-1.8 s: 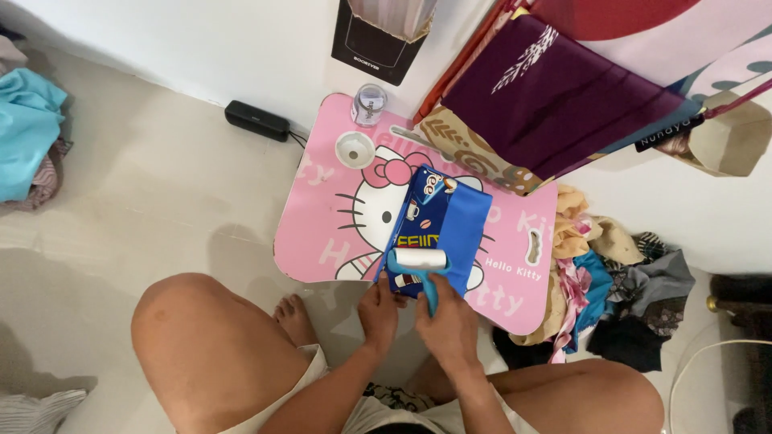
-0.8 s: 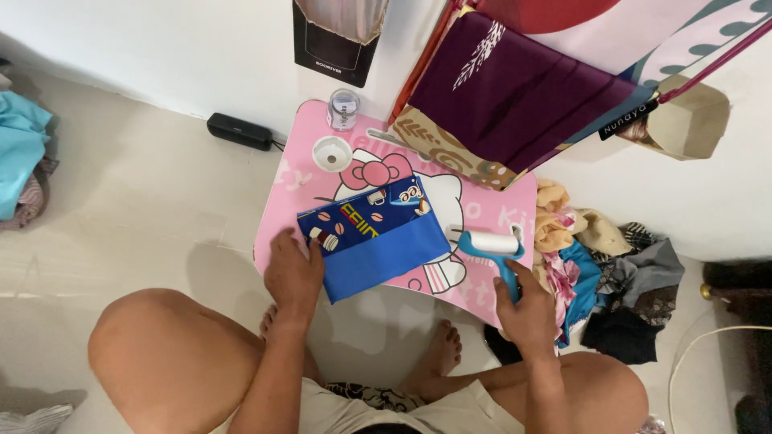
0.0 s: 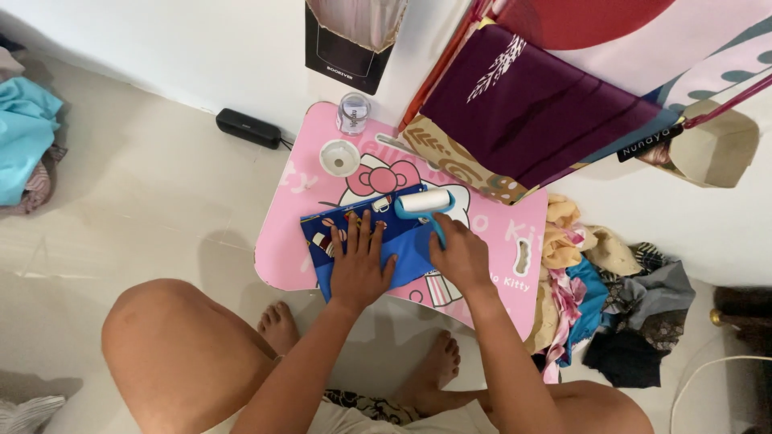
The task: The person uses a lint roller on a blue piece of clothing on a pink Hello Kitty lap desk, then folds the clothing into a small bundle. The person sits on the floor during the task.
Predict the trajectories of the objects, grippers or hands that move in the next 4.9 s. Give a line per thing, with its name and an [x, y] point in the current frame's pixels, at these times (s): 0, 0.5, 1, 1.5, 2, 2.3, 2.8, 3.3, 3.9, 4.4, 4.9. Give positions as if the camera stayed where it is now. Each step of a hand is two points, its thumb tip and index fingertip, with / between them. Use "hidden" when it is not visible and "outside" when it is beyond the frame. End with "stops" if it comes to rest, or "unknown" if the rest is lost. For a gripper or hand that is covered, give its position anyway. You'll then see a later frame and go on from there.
blue lint roller: [428, 213] [469, 231] [408, 226] [404, 254] [457, 273] [417, 225] [434, 234] [471, 259] [764, 185] [703, 167] [712, 173]
blue patterned cloth: [374, 240] [385, 243] [380, 240] [380, 240] [380, 240] [380, 240] [380, 240] [380, 240] [372, 234] [388, 234] [378, 234]
left hand: [397, 254]/[381, 221] [399, 256]/[391, 222] [357, 236]/[347, 202] [353, 235]/[346, 204] [352, 239]/[346, 206] [357, 238]/[347, 205] [358, 241]/[345, 207] [361, 236]/[349, 200] [347, 236]/[333, 200] [372, 287]/[368, 229] [335, 269]/[370, 241]
right hand: [434, 237]/[434, 218] [477, 259]/[481, 234] [434, 240]/[420, 223] [433, 266]/[420, 248] [481, 284]/[468, 268] [443, 236]/[432, 220] [458, 246]/[447, 230] [494, 274]/[483, 255] [735, 222]/[771, 204] [686, 194]/[722, 181] [449, 270]/[458, 243]

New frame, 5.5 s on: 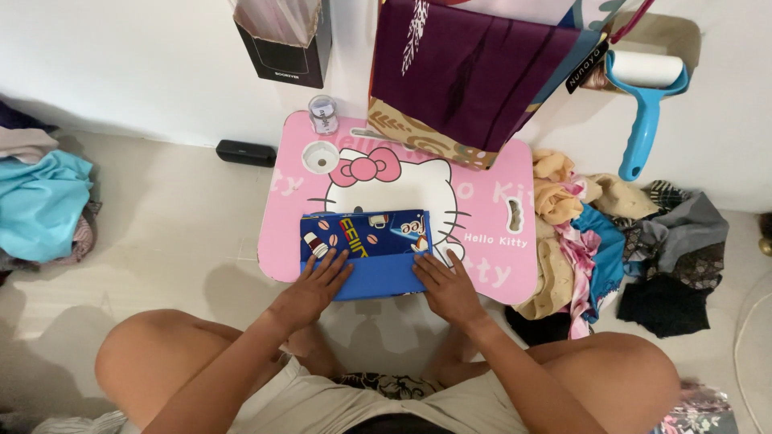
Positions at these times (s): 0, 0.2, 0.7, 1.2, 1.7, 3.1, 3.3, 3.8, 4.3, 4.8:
blue lint roller: [648, 96] [648, 96] [648, 96] [648, 96] [648, 96] [671, 119] [747, 123] [413, 280] [378, 200] [436, 278]
blue patterned cloth: [365, 253] [379, 268] [402, 230] [395, 222] [395, 227] stops
left hand: [315, 294]/[352, 266] [313, 292]/[345, 275] [336, 204]/[335, 185] [370, 246]/[355, 217] [393, 269]/[357, 245] [423, 286]/[424, 274] [415, 315]/[426, 288] [431, 328]/[431, 292] [426, 341]/[434, 300] [454, 334]/[458, 302]
right hand: [423, 282]/[411, 267] [439, 289]/[437, 279] [461, 206]/[467, 205] [420, 243]/[431, 216] [405, 255]/[408, 235] [655, 162]/[685, 137] [700, 187]/[741, 160] [426, 312]/[427, 282] [388, 220]/[387, 198] [454, 302]/[455, 275]

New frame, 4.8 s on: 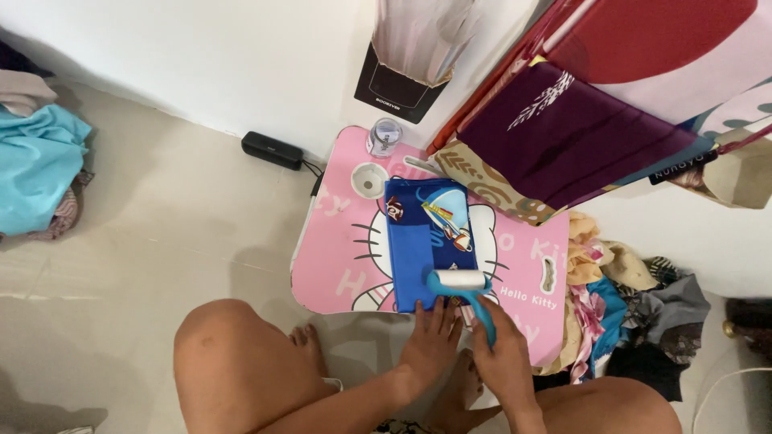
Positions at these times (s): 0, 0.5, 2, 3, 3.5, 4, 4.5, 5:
blue lint roller: [467, 292] [447, 200] [422, 208] [468, 282] [471, 258] [438, 275] [440, 293] [398, 238]
left hand: [453, 348]/[461, 317] [438, 359]/[460, 317] [445, 346]/[457, 315] [445, 350]/[456, 320] [428, 330]/[436, 301] [456, 389]/[473, 366] [414, 313]/[414, 320] [392, 307]/[399, 317]
right hand: [477, 318]/[478, 292] [457, 223]/[457, 203] [427, 229]/[429, 210] [482, 305]/[481, 283] [495, 274]/[487, 253] [471, 287]/[452, 267] [453, 321]/[453, 290] [410, 265]/[409, 245]

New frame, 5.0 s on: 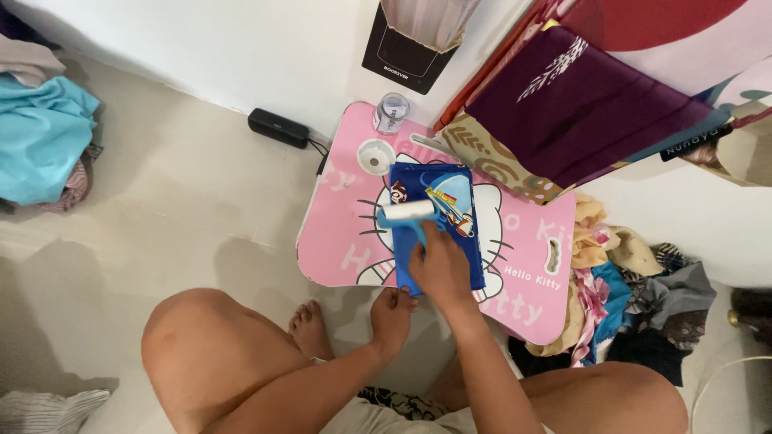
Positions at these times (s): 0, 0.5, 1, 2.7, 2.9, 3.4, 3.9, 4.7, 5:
blue lint roller: [411, 222] [456, 295] [449, 207] outside [765, 200] outside stops
blue patterned cloth: [435, 228] [431, 234] [429, 239] [433, 255] [433, 255] [433, 255] [424, 259] [439, 288] [445, 285]
left hand: [403, 290]/[409, 301] [419, 294]/[425, 303] [415, 294]/[421, 307] [440, 327]/[456, 318] [404, 313]/[438, 297] [392, 312]/[413, 293] [395, 327]/[417, 299] [425, 317]/[417, 320] [428, 300]/[421, 308]
right hand: [422, 249]/[422, 229] [464, 320]/[467, 296] [454, 226]/[459, 209] [735, 226]/outside [719, 232]/[764, 218] [511, 306]/[534, 269] [430, 323]/[422, 293] [473, 313]/[461, 303] [477, 324]/[469, 299]

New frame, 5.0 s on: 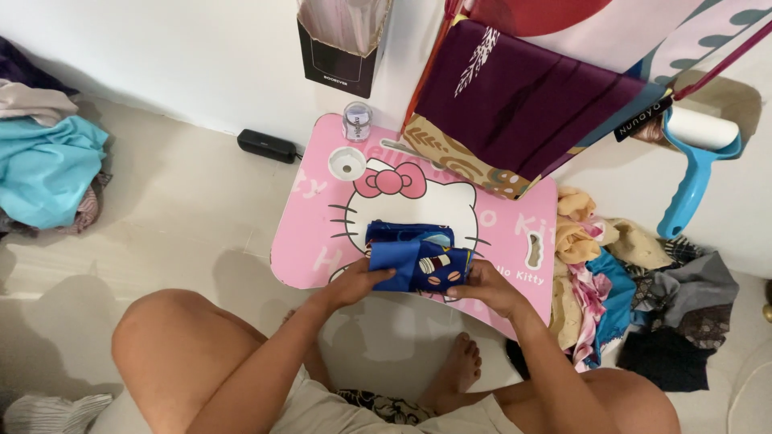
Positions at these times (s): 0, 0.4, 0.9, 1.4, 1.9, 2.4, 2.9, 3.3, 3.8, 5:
left hand: [398, 271]/[394, 280] [389, 254]/[383, 266] [371, 249]/[369, 238] [369, 249]/[364, 241] [374, 253]/[369, 240] [381, 240]/[373, 222] [380, 241]/[377, 232] [379, 235]/[379, 224] [409, 262]/[400, 232] [401, 261]/[386, 238]
right hand: [446, 292]/[439, 271] [441, 260]/[438, 256] [444, 252]/[446, 256] [442, 252]/[453, 246] [448, 252]/[466, 235] [444, 247]/[446, 228] [444, 244]/[445, 237] [446, 240]/[446, 236] [419, 252]/[427, 230] [425, 310]/[425, 289]

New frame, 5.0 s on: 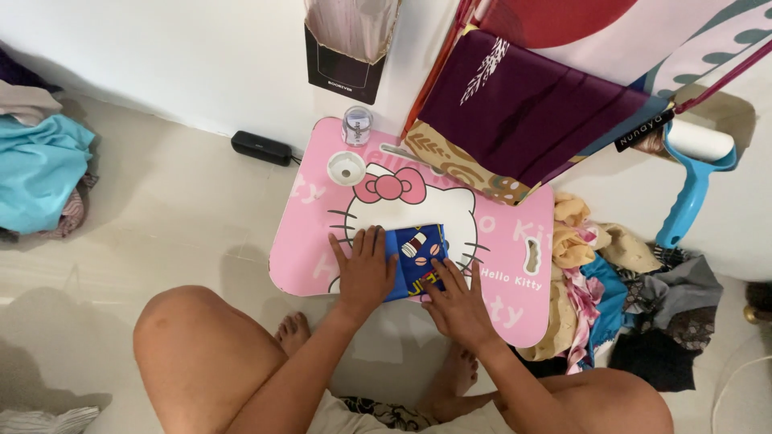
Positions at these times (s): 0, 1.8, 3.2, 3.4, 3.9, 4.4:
blue lint roller: [698, 168] [696, 155] [445, 253] [445, 251] [430, 248] [409, 221]
blue patterned cloth: [407, 260] [434, 253] [409, 247] stops
left hand: [396, 253]/[381, 229] [439, 305]/[448, 290] [430, 336]/[445, 301] [430, 343]/[446, 302] [426, 344]/[445, 301] [427, 349]/[446, 298]
right hand: [420, 301]/[421, 280] [680, 186]/[707, 167] [457, 275]/[457, 254] [457, 273]/[458, 251] [445, 271]/[443, 247] [422, 240]/[420, 219]

